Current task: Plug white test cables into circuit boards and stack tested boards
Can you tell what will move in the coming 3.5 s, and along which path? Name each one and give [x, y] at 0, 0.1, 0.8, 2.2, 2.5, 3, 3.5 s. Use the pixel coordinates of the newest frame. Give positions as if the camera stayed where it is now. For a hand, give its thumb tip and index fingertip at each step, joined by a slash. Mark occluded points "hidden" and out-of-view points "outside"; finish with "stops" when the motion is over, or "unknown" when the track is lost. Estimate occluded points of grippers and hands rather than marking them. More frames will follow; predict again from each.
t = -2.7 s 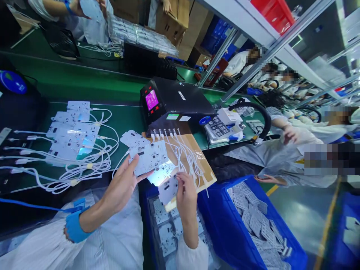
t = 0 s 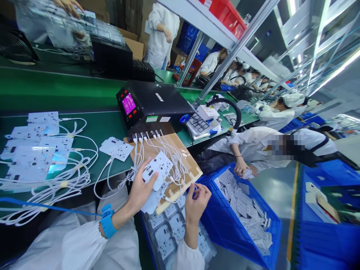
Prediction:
white circuit board: [158, 170] [158, 169] [163, 175] [166, 177] [167, 177] [184, 194] [180, 200]
white test cable: [183, 184] [182, 181] [172, 161] [172, 162] [173, 162] [175, 172] [175, 172]
left hand: [158, 169]/[153, 158] [159, 170]/[154, 159] [168, 174]/[165, 164] [172, 178]/[173, 165] [173, 176]/[171, 165] [180, 191]/[178, 178] [170, 189]/[172, 179]
right hand: [190, 184]/[193, 183] [193, 183]/[198, 185] [173, 167]/[173, 163] [173, 168]/[172, 166] [174, 171]/[174, 164] [188, 207]/[187, 197] [192, 216]/[186, 207]

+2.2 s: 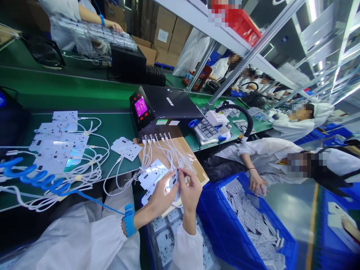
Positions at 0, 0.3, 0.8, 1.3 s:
white circuit board: [173, 181] [173, 181] [190, 200] [185, 206]
white test cable: [179, 167] [180, 166] [182, 176] [182, 176]
left hand: [179, 182]/[180, 169] [180, 181]/[178, 169] [187, 196]/[185, 183] [176, 193]/[178, 184]
right hand: [180, 172]/[179, 170] [181, 176]/[181, 169] [194, 214]/[193, 203] [197, 224]/[192, 214]

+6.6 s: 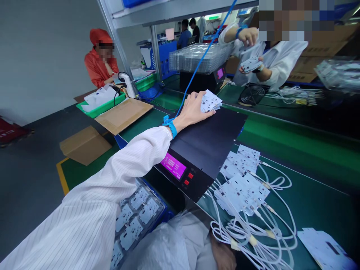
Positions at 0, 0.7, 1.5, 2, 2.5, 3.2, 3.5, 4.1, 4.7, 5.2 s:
pile of white circuit boards: [210, 101] [213, 103] [203, 105] stops
stack of white circuit boards: hidden hidden [273, 202] [298, 230] [349, 236] outside [335, 210] [334, 209] [291, 210] [344, 222]
white test cable: hidden hidden [249, 221] [265, 235] [304, 262] hidden hidden hidden hidden hidden
white test cable: hidden hidden hidden hidden hidden [257, 212] [260, 205] [269, 220] [271, 222] [310, 261]
left hand: [214, 114]/[207, 94] [220, 113]/[217, 93] [262, 191]/[262, 201] [310, 217]/[277, 219] [336, 261]/[294, 251] [258, 189]/[259, 201] [262, 178]/[262, 184] [275, 207]/[269, 213] [283, 207]/[257, 214] [323, 252]/[301, 256]
right hand: [213, 232]/[213, 246] [228, 248]/[216, 239] [284, 200]/[273, 191] [285, 217]/[276, 199] outside outside [353, 214]/outside [339, 214]/[315, 189] [287, 211]/[268, 198] outside

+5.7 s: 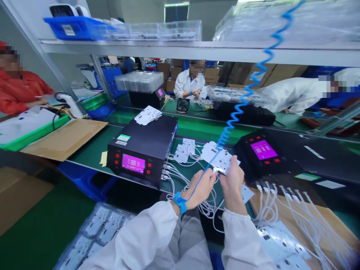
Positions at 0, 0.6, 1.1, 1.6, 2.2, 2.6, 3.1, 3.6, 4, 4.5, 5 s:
stack of white circuit boards: [219, 157] [212, 152] [228, 153] [226, 156] [224, 149] [210, 140] [199, 148] [200, 151] [212, 147] [221, 145] [218, 145]
white test cable: hidden hidden hidden [200, 158] [192, 156] [192, 157] [195, 160] [195, 159] [201, 164] [209, 162] [208, 162]
left hand: [216, 174]/[214, 180] [212, 168]/[211, 171] [198, 163]/[196, 165] [196, 155]/[194, 156] [183, 142]/[185, 144] [192, 150]/[192, 152] [203, 152]/[195, 160] [204, 148]/[199, 158] [206, 155]/[196, 159] [211, 158]/[210, 162] [211, 159]/[210, 164]
right hand: [233, 152]/[226, 155] [223, 150]/[219, 152] [241, 152]/[237, 152] [228, 155]/[242, 149] [227, 146]/[225, 146] [207, 147]/[206, 139] [200, 151]/[193, 149] [200, 155]/[195, 153] [224, 149]/[214, 154] [242, 147]/[230, 160] [232, 148]/[222, 147]

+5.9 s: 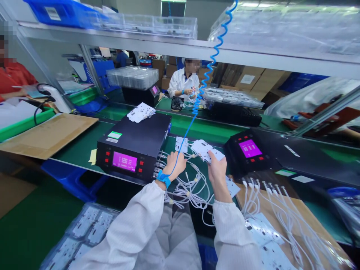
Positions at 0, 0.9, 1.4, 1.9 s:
stack of white circuit boards: [206, 151] [224, 126] [195, 141] [206, 136]
white circuit board: [181, 144] [186, 143] [189, 142] hidden
white test cable: [188, 157] [189, 154] [190, 152] [198, 158]
right hand: [209, 150]/[214, 149] [220, 128]/[222, 126] [194, 148]/[190, 144] [206, 138]/[203, 140]

